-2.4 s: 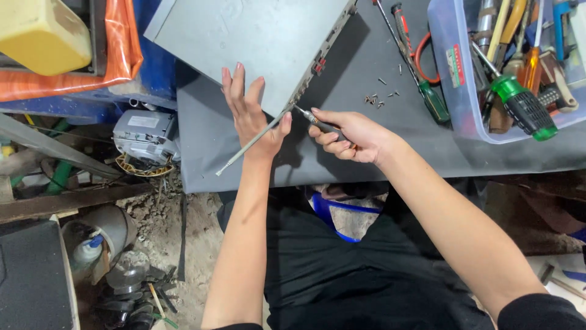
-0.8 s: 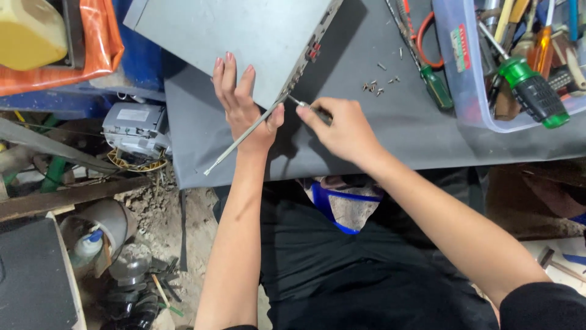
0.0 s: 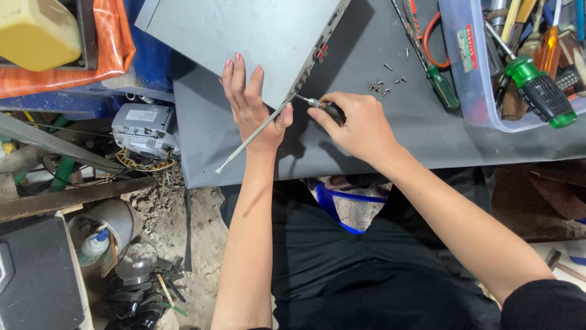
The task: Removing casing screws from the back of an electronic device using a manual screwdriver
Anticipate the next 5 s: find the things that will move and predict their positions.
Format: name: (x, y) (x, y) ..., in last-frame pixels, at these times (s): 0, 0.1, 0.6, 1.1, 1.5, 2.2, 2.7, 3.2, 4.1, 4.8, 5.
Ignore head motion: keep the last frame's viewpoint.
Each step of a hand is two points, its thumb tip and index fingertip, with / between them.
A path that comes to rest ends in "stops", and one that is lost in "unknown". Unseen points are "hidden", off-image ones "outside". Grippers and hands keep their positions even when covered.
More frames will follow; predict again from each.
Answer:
right hand: (312, 111)/(321, 107) (322, 103)/(329, 129) (316, 112)/(324, 108) (319, 114)/(330, 109) (327, 106)/(328, 118) (330, 104)/(328, 107) (327, 103)/(325, 99) (322, 114)/(329, 104) (319, 113)/(320, 93) (324, 101)/(320, 99) (320, 104)/(319, 94)

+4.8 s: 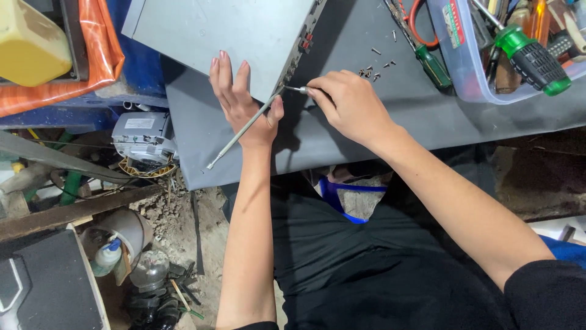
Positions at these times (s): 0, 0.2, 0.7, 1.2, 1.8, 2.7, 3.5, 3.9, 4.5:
right hand: (312, 91)/(309, 90) (309, 95)/(308, 84) (306, 104)/(306, 85) (304, 92)/(302, 87) (302, 94)/(299, 88) (292, 86)/(299, 97) (287, 94)/(284, 93) (289, 90)/(291, 101) (288, 91)/(298, 100)

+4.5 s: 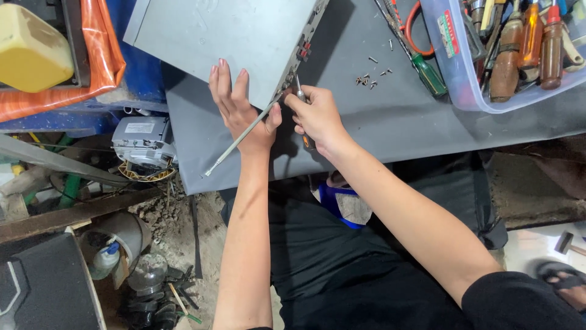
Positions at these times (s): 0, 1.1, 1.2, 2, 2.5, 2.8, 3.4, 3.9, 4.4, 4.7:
small black and orange screwdriver: (302, 103) (311, 106) (313, 109) (324, 89) (337, 68) (341, 67) (337, 67) (333, 69) (320, 99) (316, 105)
silver telescopic antenna: (243, 136) (244, 135) (243, 136) (249, 130) (290, 19) (318, 15) (316, 23) (307, 34) (300, 48) (300, 48)
left hand: (277, 105)/(245, 72) (277, 103)/(245, 71) (277, 105)/(246, 71) (286, 104)/(270, 76) (299, 60)/(270, 54) (324, 45)/(278, 2) (301, 64)/(313, 16) (294, 44)/outside (235, 71)/(188, 44) (231, 86)/(191, 64)
right hand: (286, 99)/(296, 108) (307, 112)/(302, 103) (307, 114)/(301, 106) (318, 93)/(316, 94) (332, 74)/(328, 77) (332, 73)/(336, 79) (329, 76)/(333, 79) (326, 74)/(329, 80) (317, 103)/(312, 106) (312, 110)/(309, 113)

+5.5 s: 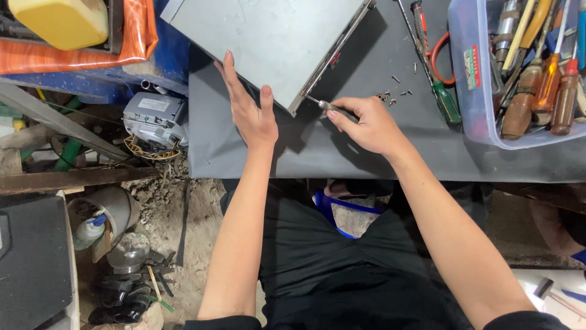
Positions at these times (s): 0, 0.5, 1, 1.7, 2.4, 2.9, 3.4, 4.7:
small black and orange screwdriver: (334, 108) (334, 110) (333, 109) (333, 111) (329, 110) (335, 109) (333, 106) (356, 108)
right hand: (331, 113)/(329, 120) (332, 114)/(329, 121) (331, 115)/(328, 120) (338, 99)/(325, 118) (330, 107)/(326, 119) (331, 115)/(336, 106) (331, 103)/(332, 105) (347, 111)/(354, 106)

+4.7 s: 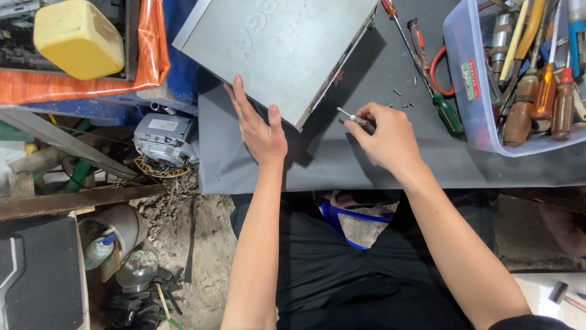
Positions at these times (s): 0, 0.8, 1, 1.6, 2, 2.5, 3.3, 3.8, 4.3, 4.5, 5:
small black and orange screwdriver: (360, 122) (404, 118) (410, 120) (424, 116) (424, 122) (417, 118) (422, 111) (421, 108) (418, 112) (406, 111) (337, 132)
right hand: (352, 125)/(358, 120) (399, 119)/(397, 112) (406, 118)/(400, 115) (423, 120)/(420, 115) (410, 124)/(411, 119) (408, 118)/(409, 117) (411, 110)/(414, 102) (408, 108)/(408, 108) (407, 112)/(403, 108) (400, 118)/(398, 106) (330, 137)/(329, 124)

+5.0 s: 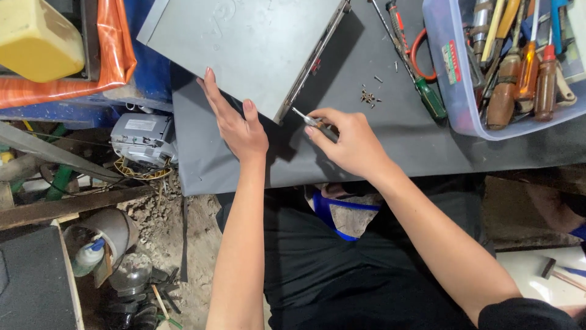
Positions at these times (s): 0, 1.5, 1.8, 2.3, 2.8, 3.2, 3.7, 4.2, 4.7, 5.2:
small black and orange screwdriver: (318, 125) (314, 115) stops
left hand: (249, 98)/(209, 71) (288, 114)/(211, 72) (290, 114)/(211, 72) (289, 114)/(211, 73) (290, 115)/(211, 72) (290, 115)/(210, 72) (282, 114)/(212, 77) (281, 113)/(214, 76) (290, 115)/(214, 73) (289, 115)/(213, 75)
right hand: (310, 131)/(309, 117) (307, 120)/(302, 114) (310, 120)/(302, 117) (309, 119)/(302, 118) (310, 119)/(301, 119) (310, 117)/(302, 120) (302, 110)/(312, 134) (302, 115)/(310, 123) (310, 115)/(305, 131) (310, 116)/(310, 120)

